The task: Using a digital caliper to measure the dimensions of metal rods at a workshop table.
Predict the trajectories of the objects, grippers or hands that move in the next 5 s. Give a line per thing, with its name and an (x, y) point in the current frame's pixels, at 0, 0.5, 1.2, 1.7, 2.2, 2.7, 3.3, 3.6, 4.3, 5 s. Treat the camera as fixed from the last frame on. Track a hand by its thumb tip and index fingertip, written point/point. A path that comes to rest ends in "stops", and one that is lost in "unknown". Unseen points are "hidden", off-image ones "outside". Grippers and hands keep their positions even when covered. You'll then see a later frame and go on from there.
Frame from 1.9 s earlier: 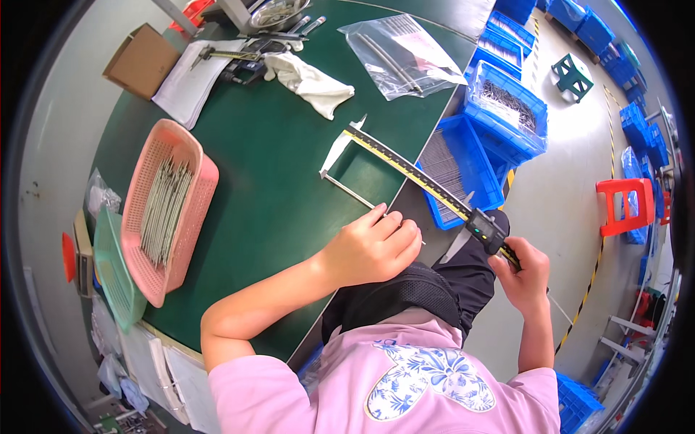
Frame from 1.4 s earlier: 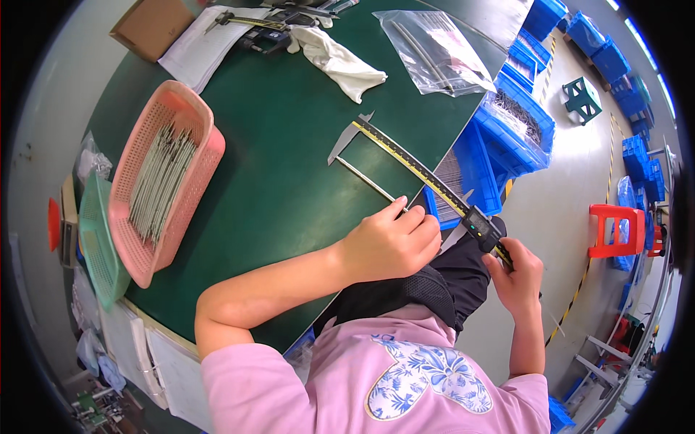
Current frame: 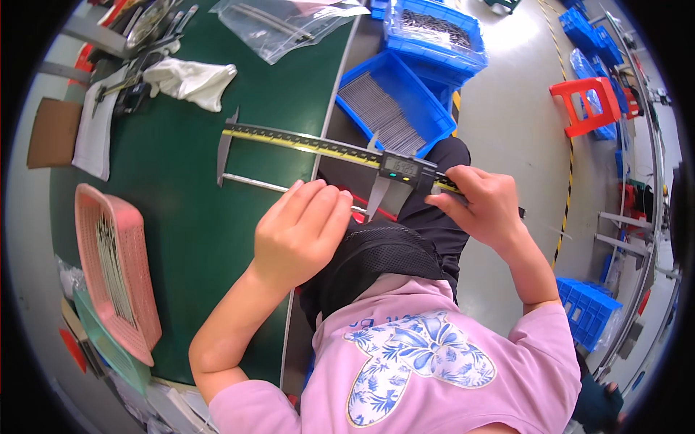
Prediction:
long digital caliper: (375, 159) (370, 164) (371, 163) (374, 149) (372, 149) (369, 151) (370, 157) (370, 159) (370, 160) (386, 135)
thin metal rod: (293, 192) (295, 193) (293, 194) (298, 188) (297, 190) (295, 190) (294, 190) (294, 191) (294, 191) (157, 183)
right hand: (430, 198)/(453, 185) (423, 203)/(455, 191) (425, 203)/(448, 182) (439, 198)/(453, 179) (443, 195)/(454, 176) (441, 198)/(453, 178) (430, 200)/(454, 188) (430, 201)/(453, 186) (428, 201)/(458, 192) (467, 183)/(480, 161)

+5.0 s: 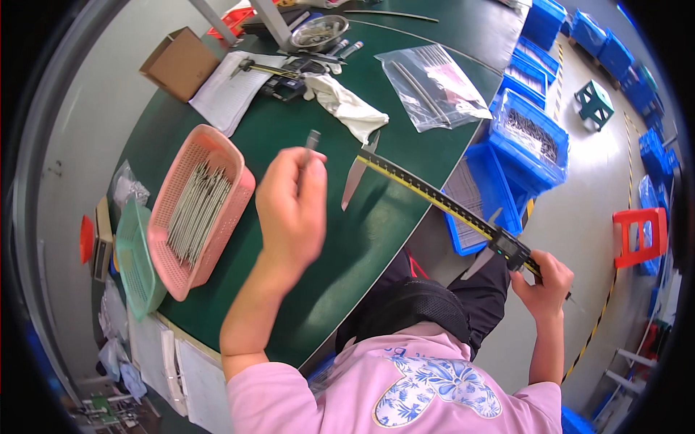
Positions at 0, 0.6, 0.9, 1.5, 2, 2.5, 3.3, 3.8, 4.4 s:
long digital caliper: (465, 216) (457, 228) (495, 246) (504, 234) (485, 121) (272, 112) (276, 135) stops
shorter digital caliper: (270, 69) (270, 69) (270, 69) (270, 69) (270, 69) (270, 69) (270, 65) (267, 35) (519, 221)
thin metal rod: (303, 168) (339, 228) (394, 248) (408, 254) (363, 237) (413, 241) (416, 236) (398, 231) (344, 238)
left hand: (315, 161)/(319, 164) (333, 176)/(341, 197) (392, 198)/(403, 223) (397, 205)/(412, 213) (384, 247)/(388, 239) (428, 269)/(429, 263) (430, 262)/(429, 259) (418, 259)/(418, 251) (367, 245)/(378, 238)
right hand: (514, 272)/(530, 257) (515, 261)/(524, 229) (496, 264)/(510, 226) (464, 254)/(493, 226) (434, 118)/(449, 95) (251, 109)/(259, 96) (282, 65)/(288, 62) (272, 45)/(295, 30) (484, 227)/(516, 219)

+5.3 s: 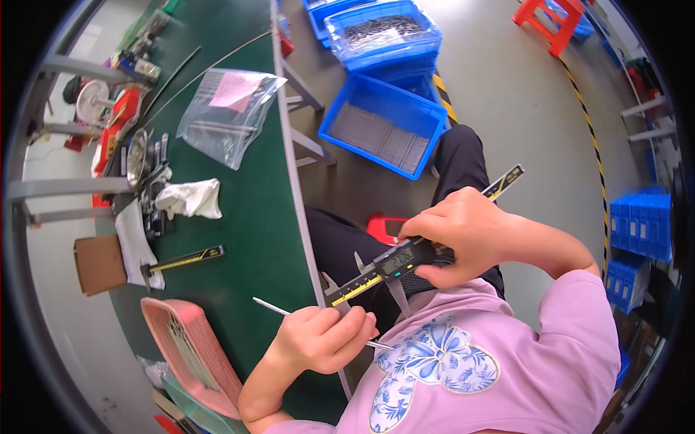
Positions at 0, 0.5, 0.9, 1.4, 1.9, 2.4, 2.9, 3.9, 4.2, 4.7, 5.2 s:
shorter digital caliper: (424, 248) (385, 269) (358, 171) (354, 196) (358, 191) (351, 195) (358, 194) (365, 195) (366, 200) (361, 212) (366, 203)
thin metal rod: (323, 325) (279, 367) (322, 318) (332, 255) (335, 251) (333, 253) (328, 250) (330, 251) (326, 252) (320, 261) (326, 253)
left hand: (362, 319)/(367, 317) (322, 356)/(317, 353) (352, 319)/(358, 297) (372, 270)/(367, 264) (374, 267)/(375, 252) (369, 267)/(371, 252) (366, 260)/(368, 248) (368, 262)/(370, 250) (360, 261)/(365, 249) (350, 265)/(353, 255) (360, 262)/(366, 250)
right hand: (427, 265)/(410, 236) (464, 238)/(454, 207) (451, 197)/(434, 159) (453, 207)/(403, 158) (437, 202)/(416, 151) (446, 203)/(408, 132) (457, 210)/(426, 152) (474, 216)/(431, 161) (467, 220)/(431, 166) (445, 238)/(457, 207) (453, 233)/(459, 202)

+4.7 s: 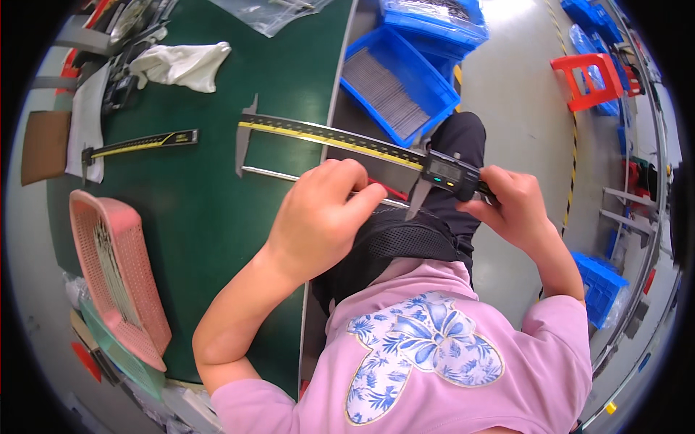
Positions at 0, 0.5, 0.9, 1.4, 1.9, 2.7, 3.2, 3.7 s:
left hand: (360, 203)/(368, 193) (370, 204)/(385, 192) (373, 204)/(382, 195) (362, 204)/(373, 195) (365, 212)/(385, 183) (355, 204)/(361, 192) (370, 203)/(370, 193) (367, 203)/(374, 184)
right hand: (460, 211)/(482, 186) (467, 209)/(486, 182) (471, 210)/(487, 184) (470, 207)/(481, 181) (456, 212)/(481, 193) (459, 208)/(472, 176) (477, 202)/(478, 170) (478, 203)/(477, 171)

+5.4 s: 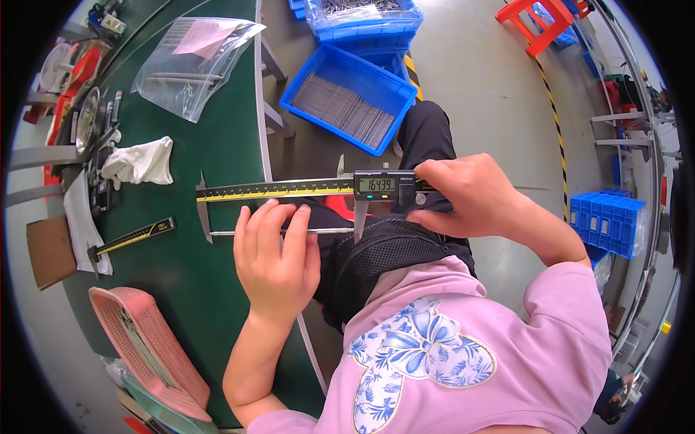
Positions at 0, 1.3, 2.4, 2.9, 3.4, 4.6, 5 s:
long digital caliper: (130, 239) (130, 239) (130, 239) (130, 239) (130, 239) (94, 214) (221, 86)
shorter digital caliper: (337, 187) (333, 185) (352, 216) (349, 199) (98, 117) (95, 181) (95, 181)
thin metal rod: (283, 232) (277, 231) (224, 253) (251, 260) (127, 283) (107, 330) (79, 282)
left hand: (304, 236)/(304, 210) (295, 233)/(300, 215) (175, 229)/(207, 247) (182, 249)/(265, 222) (115, 274)/(99, 269) (92, 317)/(65, 316) (84, 271)/(99, 271)
right hand: (419, 218)/(425, 182) (410, 210)/(422, 181) (432, 198)/(427, 166) (349, 228)/(311, 190) (83, 167)/(92, 138) (98, 216)/(99, 202) (215, 121)/(242, 77)

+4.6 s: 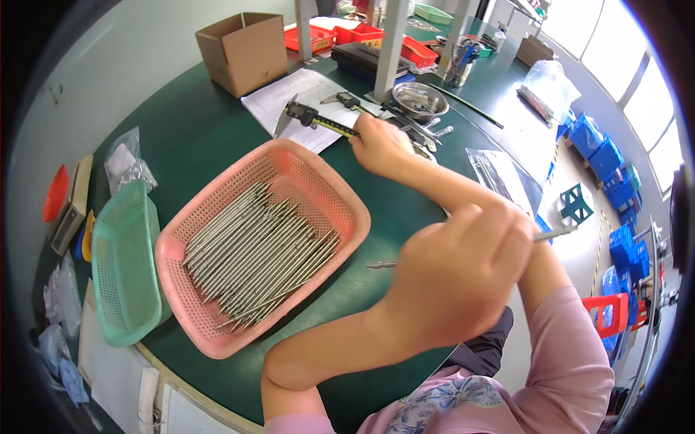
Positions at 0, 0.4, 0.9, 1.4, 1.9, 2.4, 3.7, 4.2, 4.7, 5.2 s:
long digital caliper: (375, 143) (519, 239) (529, 319) (523, 338) (486, 304) (479, 299) (476, 306) (474, 304) (472, 310) (470, 320)
thin metal rod: (472, 252) (413, 174) (487, 302) (465, 305) (432, 239) (460, 325) (458, 315) stops
left hand: (500, 244)/(511, 220) (434, 188)/(424, 200) (499, 311)/(485, 307) (478, 309)/(463, 298) (440, 255)/(433, 252) (465, 345)/(478, 337) (465, 331)/(474, 326) unknown
right hand: (354, 141)/(362, 137) (514, 249)/(527, 246) (499, 330)/(526, 316) (506, 341)/(523, 326) (526, 351)/(537, 332) (526, 358)/(535, 328) (521, 353)/(528, 340) (519, 351)/(528, 340) (514, 349)/(526, 341) (504, 349)/(521, 348)

